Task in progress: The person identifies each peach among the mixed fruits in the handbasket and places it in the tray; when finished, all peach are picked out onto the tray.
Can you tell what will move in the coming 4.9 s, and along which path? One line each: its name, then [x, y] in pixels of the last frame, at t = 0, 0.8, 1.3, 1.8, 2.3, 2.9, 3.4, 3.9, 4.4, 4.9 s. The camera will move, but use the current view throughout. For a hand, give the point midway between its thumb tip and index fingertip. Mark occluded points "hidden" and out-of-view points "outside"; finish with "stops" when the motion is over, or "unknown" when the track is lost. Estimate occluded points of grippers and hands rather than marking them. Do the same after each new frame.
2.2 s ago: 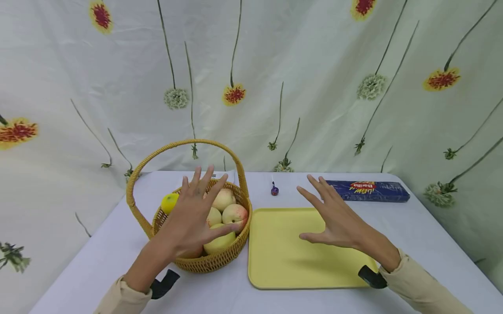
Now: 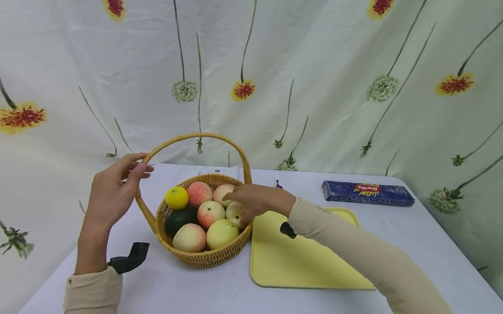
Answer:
pink and cream peach: [237, 214] [236, 214] [237, 213] [236, 211] [235, 205] [237, 201] [248, 199] [255, 198] [266, 201] [271, 208]
right hand: [221, 212] [222, 217] [222, 216] [222, 210] [225, 205] [223, 201] [235, 196] [242, 197] [255, 201] [260, 208]

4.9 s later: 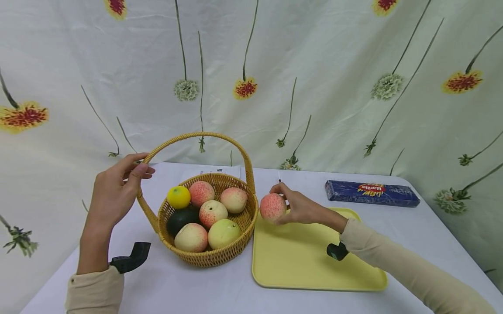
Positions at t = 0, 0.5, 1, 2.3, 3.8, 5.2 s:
pink and cream peach: [273, 208] [274, 213] [275, 216] [276, 217] [272, 221] [272, 221]
right hand: [262, 208] [263, 213] [264, 217] [262, 215] [217, 190] [214, 194]

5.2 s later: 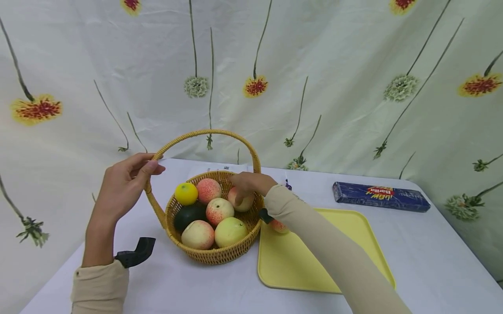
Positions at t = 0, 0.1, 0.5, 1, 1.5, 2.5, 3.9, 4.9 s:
pink and cream peach: [240, 199] [240, 199] [241, 198] [239, 195] [239, 194] [240, 198] [248, 207] [251, 206]
right hand: [221, 192] [223, 194] [229, 201] [229, 197] [226, 194] [227, 196] [236, 207] [240, 205]

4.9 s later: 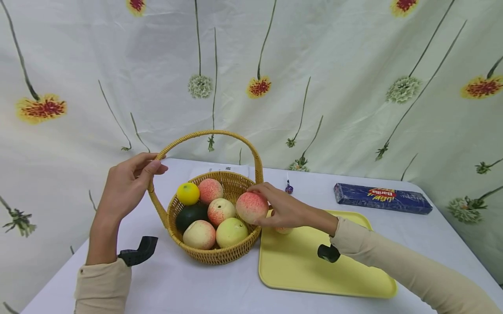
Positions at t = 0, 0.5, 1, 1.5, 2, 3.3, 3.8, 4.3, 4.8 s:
pink and cream peach: [252, 207] [256, 207] [259, 207] [264, 207] [267, 208] [284, 208] [296, 205] [308, 206] [315, 208]
right hand: [242, 205] [245, 205] [249, 204] [253, 204] [257, 206] [273, 207] [285, 204] [296, 204] [305, 207]

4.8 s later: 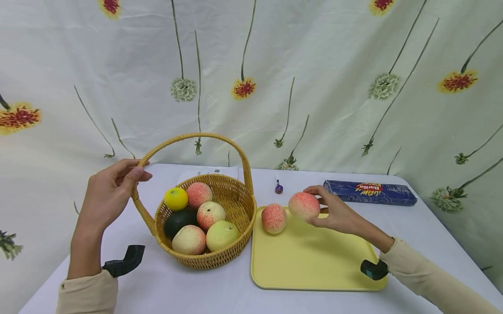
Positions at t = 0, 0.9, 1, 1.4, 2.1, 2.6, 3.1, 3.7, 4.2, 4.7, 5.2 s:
pink and cream peach: [304, 207] [304, 214] stops
right hand: [295, 206] [294, 212] [294, 212] [293, 214] [292, 213] [289, 199] [269, 197] [244, 196] [222, 195] [210, 196] [201, 200]

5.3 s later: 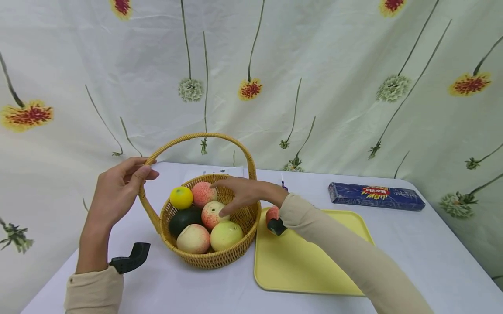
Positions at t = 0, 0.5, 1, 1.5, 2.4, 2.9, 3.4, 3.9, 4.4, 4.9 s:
pink and cream peach: [215, 215] [215, 215] [215, 215] [216, 215] [216, 215] [215, 214] [217, 213] [229, 206] [237, 204] [240, 204]
right hand: [205, 200] [199, 200] [196, 204] [198, 208] [199, 212] [199, 212] [200, 211] [211, 204] [219, 205] [220, 202]

